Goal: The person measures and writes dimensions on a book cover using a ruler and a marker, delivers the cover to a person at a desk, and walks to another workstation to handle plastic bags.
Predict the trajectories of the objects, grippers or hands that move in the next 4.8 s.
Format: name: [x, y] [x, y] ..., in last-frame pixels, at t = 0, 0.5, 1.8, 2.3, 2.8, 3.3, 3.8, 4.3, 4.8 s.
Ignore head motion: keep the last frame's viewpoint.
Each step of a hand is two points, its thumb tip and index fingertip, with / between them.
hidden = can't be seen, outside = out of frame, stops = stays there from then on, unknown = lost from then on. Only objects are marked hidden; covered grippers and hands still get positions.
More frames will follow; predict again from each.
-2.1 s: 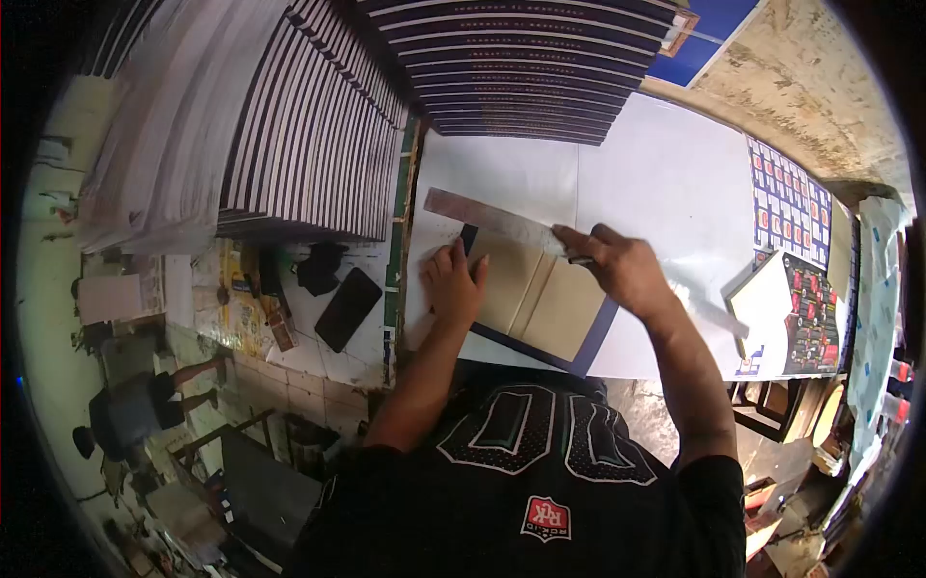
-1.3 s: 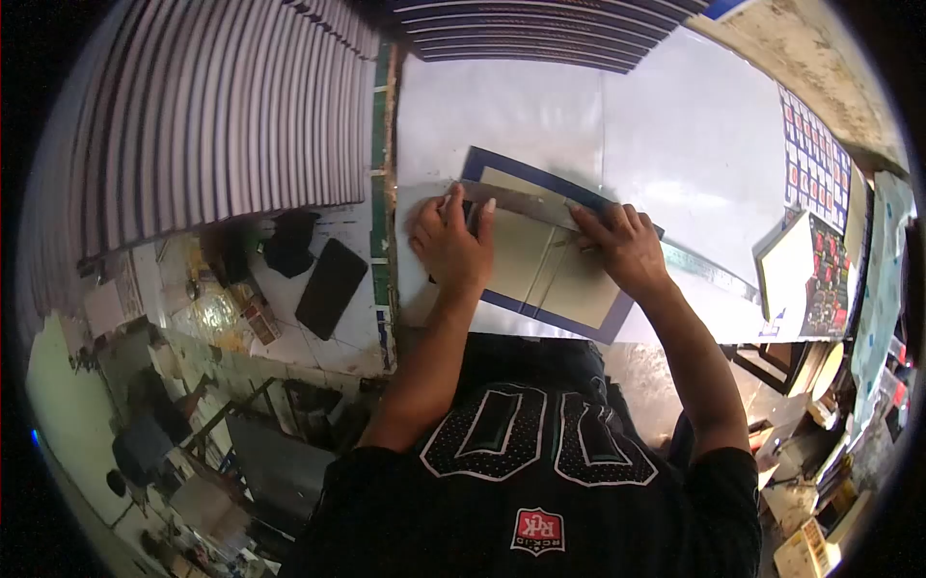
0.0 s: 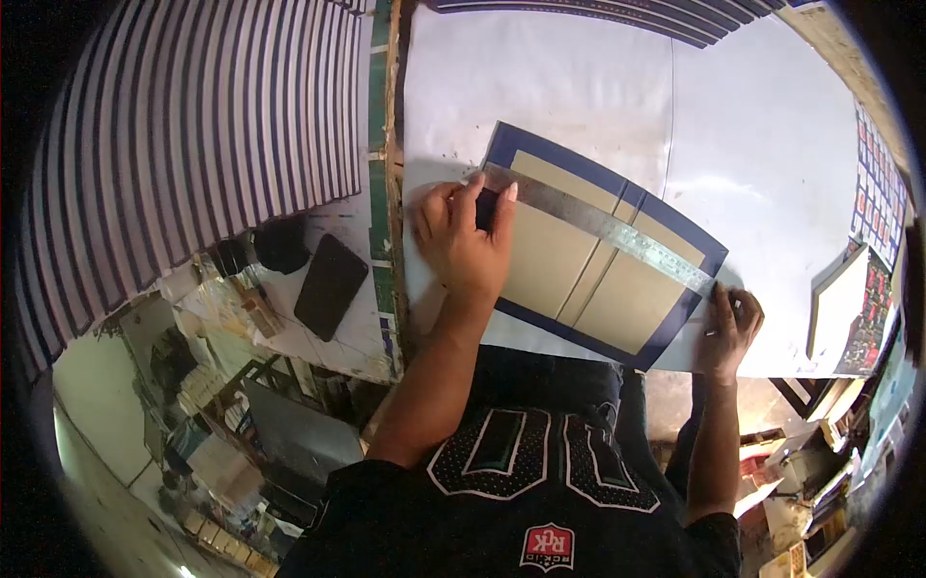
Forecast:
long steel ruler: [651, 253] [649, 259] [675, 237] [701, 239] [698, 239] [696, 238] [696, 239] [695, 238] [702, 242]
navy-edged book cover: [600, 253] [592, 262] [627, 265] stops
thin black pen: hidden hidden hidden [633, 307] [600, 298] [603, 296] [597, 293] [613, 279] [562, 325]
left hand: [511, 190]/[480, 178] [513, 192]/[487, 180] [551, 240]/[511, 208] [559, 207]/[564, 177] [557, 204]/[560, 175] stops
right hand: [716, 304]/[718, 280] [717, 309]/[719, 282] [767, 281]/[768, 260] [614, 287]/[622, 280] [574, 261]/[586, 256] [573, 258]/[586, 258] [570, 256]/[583, 255] [575, 247]/[584, 255] [575, 292]/[574, 282]

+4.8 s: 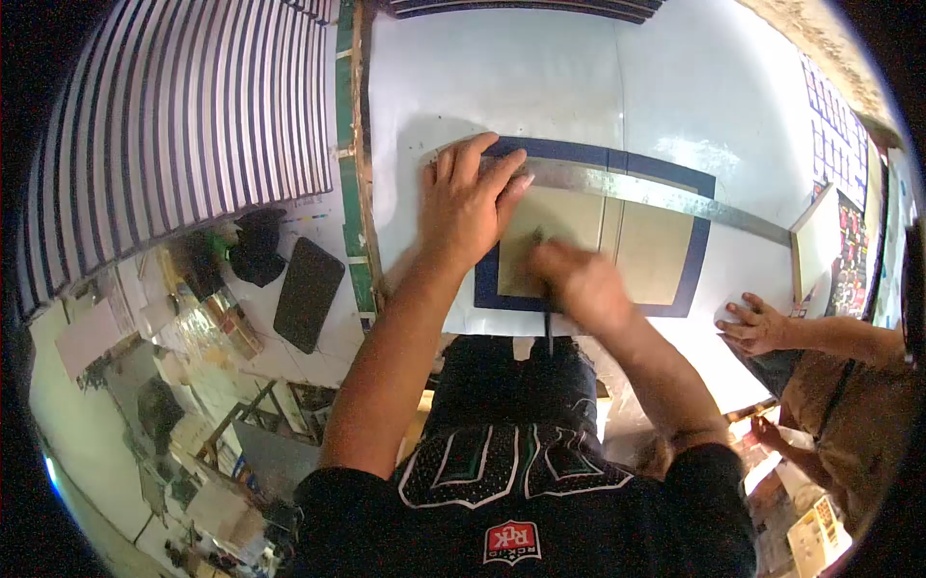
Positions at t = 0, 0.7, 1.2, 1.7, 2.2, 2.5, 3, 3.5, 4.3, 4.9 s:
thin black pen: [547, 296] hidden hidden hidden [176, 304] hidden hidden hidden hidden hidden
black and white marker: hidden hidden hidden [180, 398] [189, 414] [196, 426] [211, 450] [505, 497] [579, 265] [569, 249]
black marker cap: hidden hidden hidden hidden hidden hidden [235, 421] [456, 446] [499, 204] [507, 205]
right hand: [555, 261]/[552, 253] [565, 256]/[565, 256] [579, 440]/[580, 436] [399, 474]/[398, 448] [196, 335]/[190, 315] [193, 317]/[193, 297] [229, 458]/[220, 420] [474, 446]/[474, 439] [540, 251]/[549, 228] [535, 243]/[544, 225]

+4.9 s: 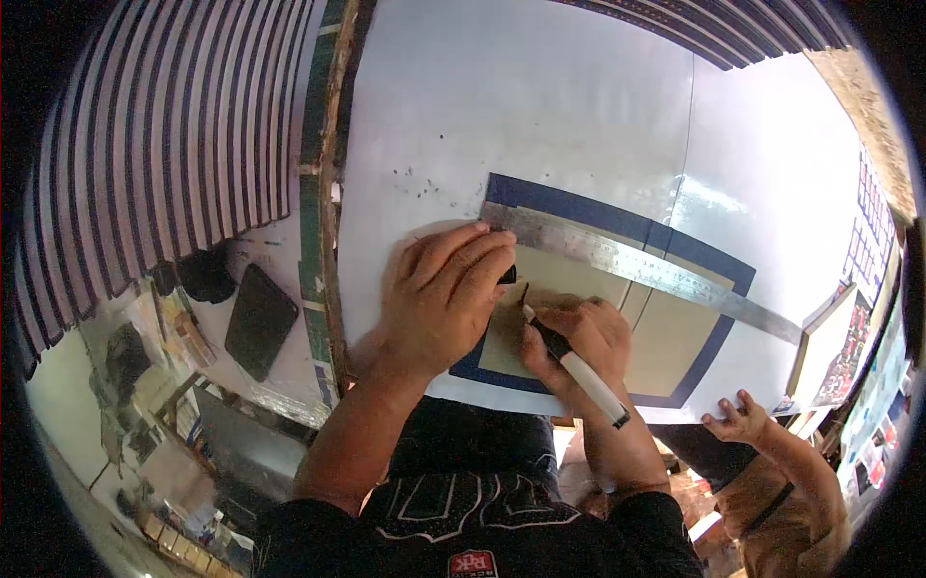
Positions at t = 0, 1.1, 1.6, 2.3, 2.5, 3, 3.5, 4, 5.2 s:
long steel ruler: [677, 280] [677, 280] [667, 273] [692, 314] [718, 291] [746, 530] [564, 423] [565, 389] [551, 386]
black and white marker: [574, 366] [590, 370] [698, 336] [724, 331] [807, 355] hidden [561, 544] [556, 476] [536, 476]
black marker cap: [508, 275] [508, 274] [506, 280] [478, 276] [412, 273] hidden hidden hidden hidden
left hand: [497, 280]/[505, 246] [498, 276]/[511, 245] [504, 278]/[505, 248] [484, 273]/[485, 240] [429, 273]/[447, 235] [445, 251]/[463, 263] [624, 403]/[594, 396] [626, 263]/[634, 206] [614, 259]/[623, 216]
right hand: [533, 326]/[549, 310] [551, 329]/[567, 316] [692, 307]/[702, 278] [706, 301]/[716, 283] [772, 273]/[790, 263] unknown

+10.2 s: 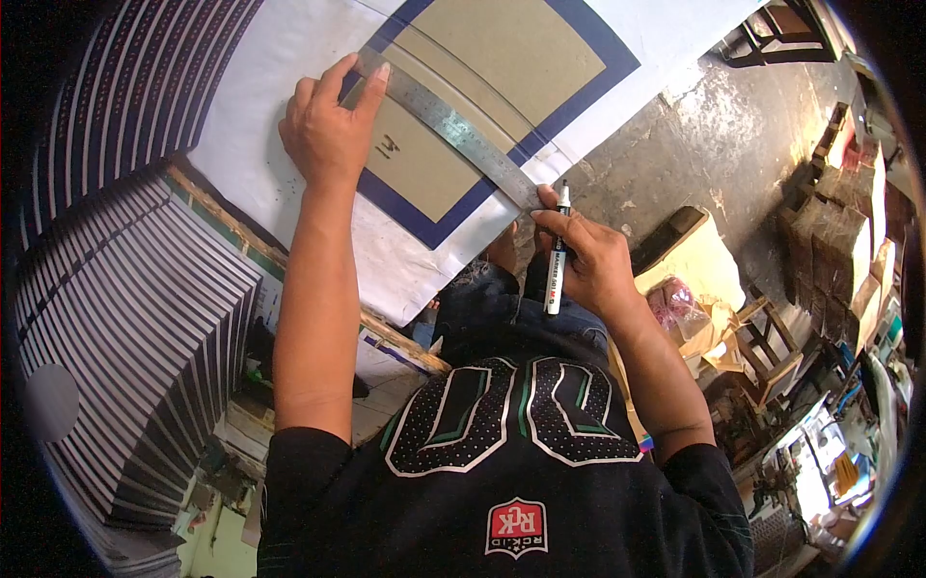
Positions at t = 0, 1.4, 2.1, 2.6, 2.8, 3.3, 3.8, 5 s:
long steel ruler: [509, 178] outside stops
black and white marker: [557, 251] [462, 125] [443, 144] [459, 133] [449, 131] [459, 129] [469, 125] [536, 107]
left hand: [385, 74]/[355, 59] [356, 79]/[333, 70] stops
right hand: [538, 245]/[542, 215] [410, 130]/[422, 105] [398, 147]/[397, 128] [410, 138]/[414, 117] [407, 134]/[406, 112] [412, 130]/[417, 113] [417, 127]/[424, 107] [482, 101]/[490, 81]

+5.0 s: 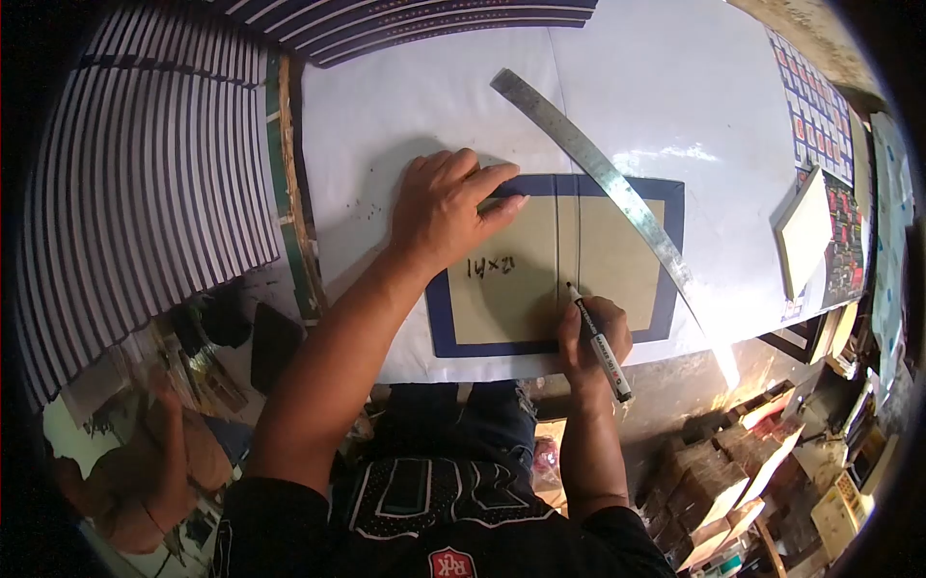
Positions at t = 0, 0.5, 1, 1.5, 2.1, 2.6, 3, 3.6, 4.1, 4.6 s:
black and white marker: [599, 342] [616, 336] [614, 337] [611, 336] [611, 337] [612, 338] [613, 338] [612, 336] [684, 228] [661, 236]
left hand: [514, 198]/[511, 168] [514, 196]/[506, 170] [512, 195]/[507, 170] [514, 190]/[507, 170] [510, 185]/[508, 170] [506, 184]/[509, 171] [505, 184]/[507, 171] [504, 182]/[507, 173] [491, 171]/[496, 154] [488, 170]/[494, 154]
right hand: [571, 303]/[589, 298] [586, 300]/[597, 301] [584, 297]/[597, 299] [582, 298]/[597, 297] [583, 300]/[597, 300] [583, 298]/[597, 300] [583, 297]/[597, 299] [583, 298]/[596, 298] [640, 219]/[643, 222] [608, 235]/[619, 224]

